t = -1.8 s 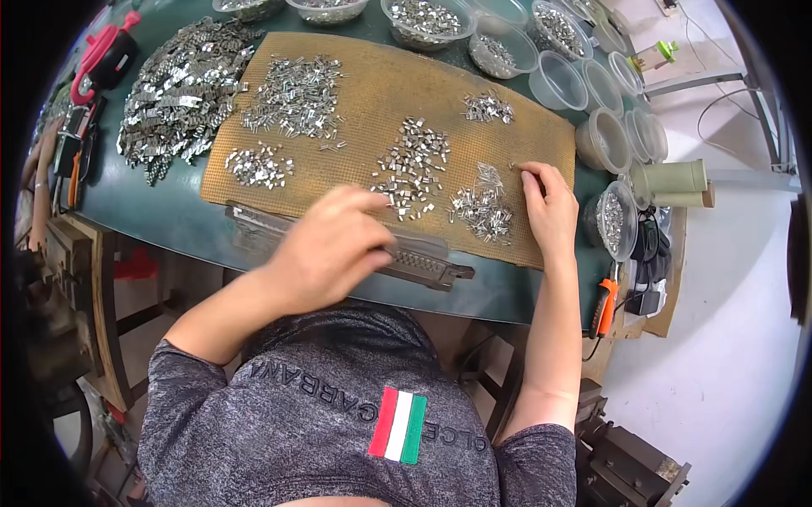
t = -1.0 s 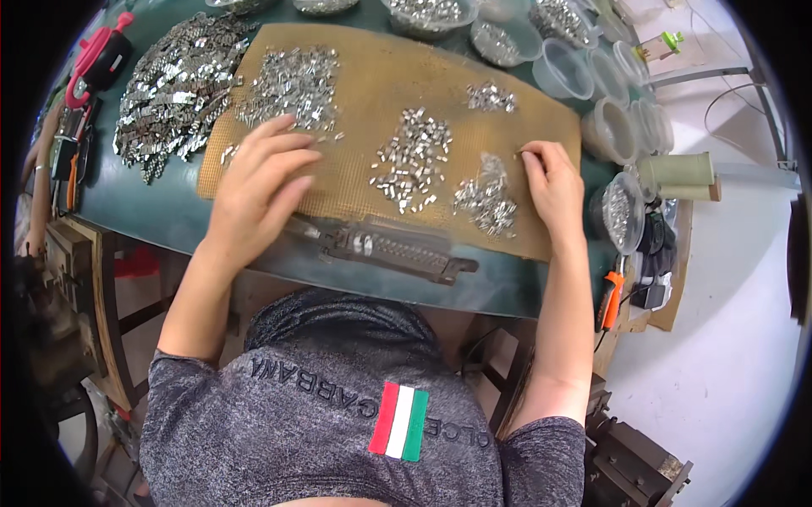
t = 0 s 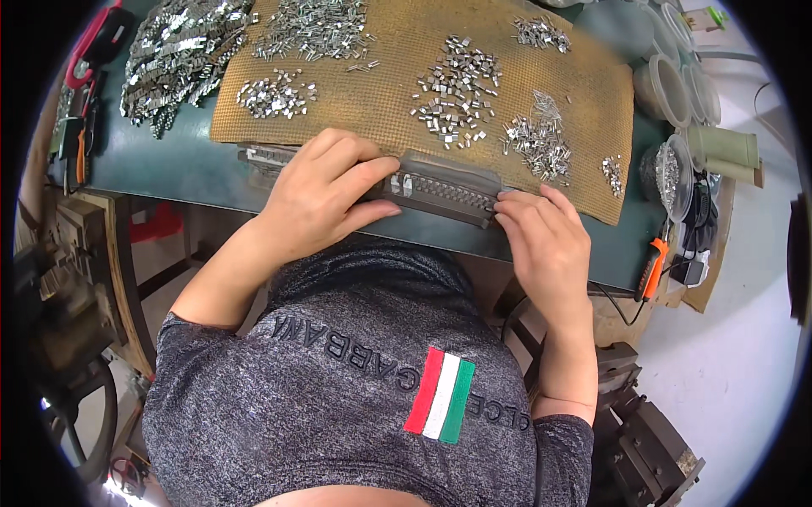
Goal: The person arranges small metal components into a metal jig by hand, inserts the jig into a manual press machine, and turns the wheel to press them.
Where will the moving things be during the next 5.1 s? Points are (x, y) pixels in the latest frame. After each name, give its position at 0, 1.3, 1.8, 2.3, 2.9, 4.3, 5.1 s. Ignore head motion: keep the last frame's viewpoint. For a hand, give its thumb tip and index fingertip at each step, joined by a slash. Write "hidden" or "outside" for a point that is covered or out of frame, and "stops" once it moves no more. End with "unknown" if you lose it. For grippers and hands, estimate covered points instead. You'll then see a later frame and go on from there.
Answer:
left hand: (383, 209)/(395, 162) (607, 187)/(612, 180) (601, 186)/(603, 178) (606, 185)/(606, 175) (601, 189)/(603, 182) (462, 216)/(473, 204) (473, 212)/(493, 196)
right hand: (505, 214)/(506, 206) (621, 207)/(624, 209) (618, 207)/(622, 211) (618, 208)/(622, 206) (597, 223)/(604, 219) (533, 224)/(534, 213) (616, 195)/(618, 193)

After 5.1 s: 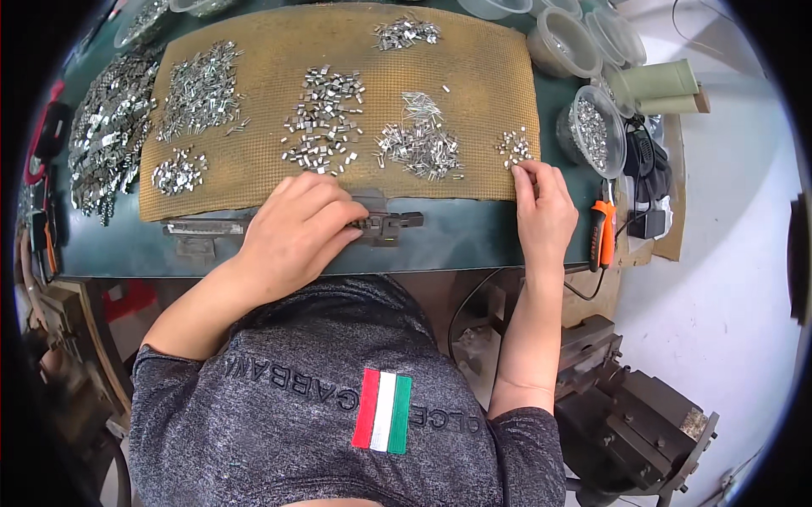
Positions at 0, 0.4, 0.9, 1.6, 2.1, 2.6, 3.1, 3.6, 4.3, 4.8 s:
small silver metal link: hidden hidden hidden hidden hidden hidden (207, 179) (204, 175) (294, 177) hidden
left hand: (350, 233)/(359, 213) (347, 236)/(357, 212) (302, 215)/(300, 197) (166, 234)/(173, 204) (118, 477)/(98, 456) (51, 348)/(38, 308) (157, 201)/(154, 189) (182, 192)/(177, 184) (192, 194)/(186, 185) (281, 232)/(271, 217)
right hand: (522, 169)/(524, 166) (522, 185)/(526, 179) (472, 195)/(476, 187) (348, 230)/(344, 220) (234, 190)/(230, 178) (221, 181)/(193, 174) (218, 165)/(210, 160) (211, 172)/(212, 165) (305, 179)/(302, 171) (343, 231)/(335, 223)

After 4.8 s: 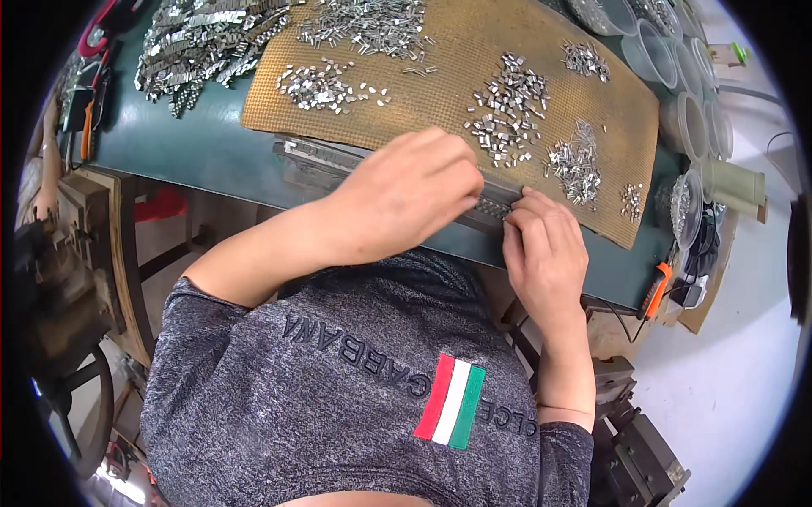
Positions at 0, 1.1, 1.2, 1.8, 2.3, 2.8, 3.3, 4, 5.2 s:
left hand: (462, 203)/(469, 186) (328, 123)/(328, 110) (326, 116)/(326, 103) (359, 96)/(354, 89) (360, 103)/(354, 92) (362, 129)/(362, 116) (454, 197)/(457, 183) (412, 196)/(417, 181) (357, 109)/(360, 97)
right hand: (510, 222)/(514, 214) (389, 93)/(393, 86) (382, 93)/(390, 87) (399, 91)/(405, 88) (392, 94)/(396, 88) (454, 120)/(458, 110) (499, 222)/(501, 211) (463, 146)/(458, 133) (389, 111)/(397, 105)

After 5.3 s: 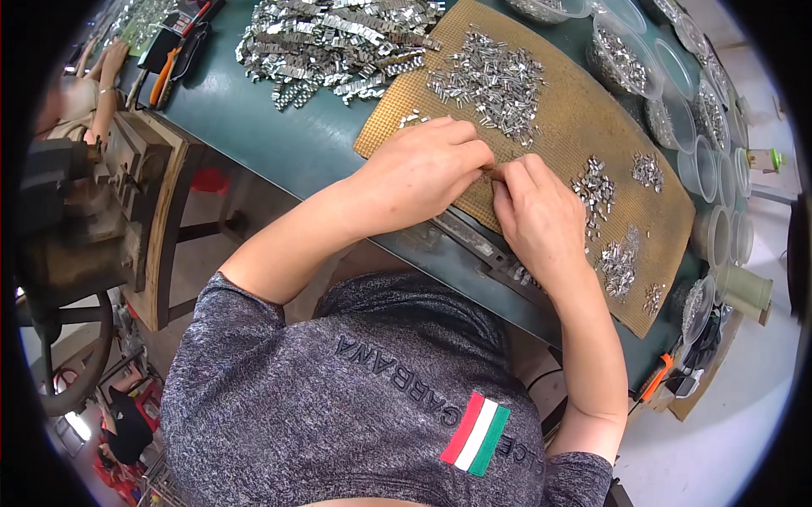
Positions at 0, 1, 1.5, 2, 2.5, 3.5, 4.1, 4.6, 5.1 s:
left hand: (475, 176)/(481, 166) (525, 287)/(537, 278) (499, 211)/(510, 202) (468, 134)/(462, 124) (473, 145)/(478, 133) (518, 265)/(517, 250) (527, 291)/(533, 283) (528, 286)/(536, 277) (517, 286)/(536, 277)
right hand: (499, 185)/(507, 182) (550, 295)/(557, 286) (543, 288)/(556, 283) (541, 288)/(554, 282) (546, 297)/(555, 287) (558, 292)/(557, 282) (557, 297)/(561, 290) (601, 272)/(602, 256) (595, 278)/(599, 266)

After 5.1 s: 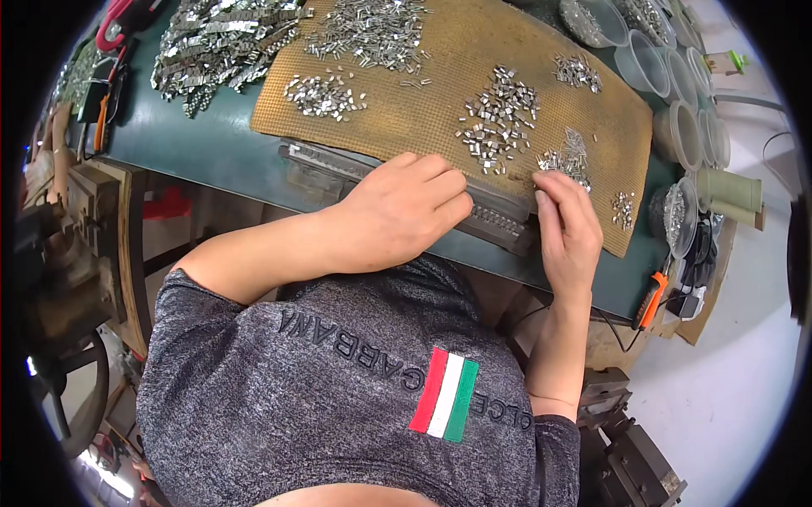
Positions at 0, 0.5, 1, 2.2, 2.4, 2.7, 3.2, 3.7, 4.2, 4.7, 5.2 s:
small silver metal link: hidden hidden hidden (516, 179) (523, 205) (512, 226) hidden hidden hidden hidden hidden
left hand: (437, 220)/(454, 205) (454, 188)/(463, 172) (489, 158)/(489, 148) (475, 189)/(482, 177) (493, 213)/(499, 199) (501, 226)/(506, 215) (473, 159)/(482, 146) (489, 155)/(500, 146) (494, 155)/(505, 147) (453, 161)/(463, 149) (463, 180)/(470, 166)
right hand: (533, 195)/(533, 179) (519, 179)/(529, 179) (523, 180)/(534, 179) (520, 184)/(528, 181) (524, 210)/(533, 201) (517, 233)/(527, 223) (514, 185)/(520, 174) (505, 182)/(515, 179) (516, 194)/(524, 192) (518, 189)/(518, 179) (514, 169)/(518, 166)

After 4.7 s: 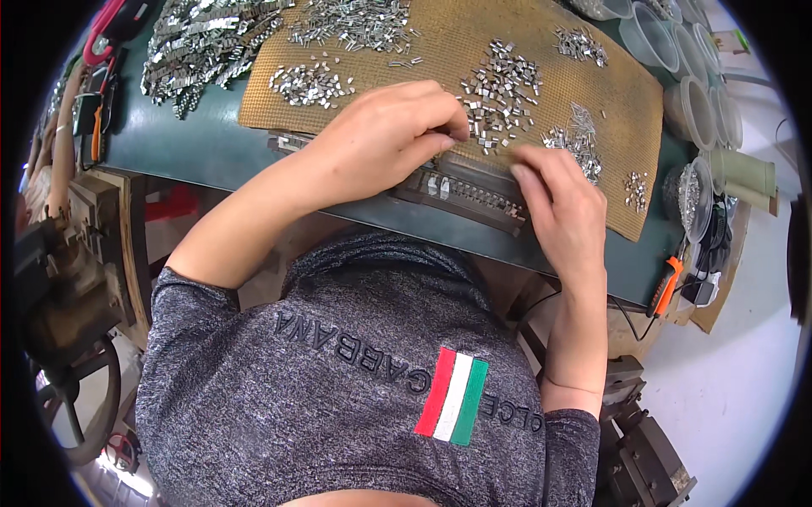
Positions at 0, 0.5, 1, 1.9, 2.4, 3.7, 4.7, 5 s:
left hand: (446, 141)/(456, 128) (458, 162)/(464, 146) (493, 202)/(499, 192) (470, 150)/(474, 139) (444, 147)/(447, 134) (459, 148)/(467, 133) (428, 143)/(427, 130) (427, 149)/(424, 134)
right hand: (520, 170)/(520, 158) (516, 148)/(520, 144) (509, 144)/(517, 143) (502, 204)/(508, 194) (504, 155)/(512, 153) (502, 171)/(508, 165) (483, 148)/(494, 143) (500, 160)/(501, 152)

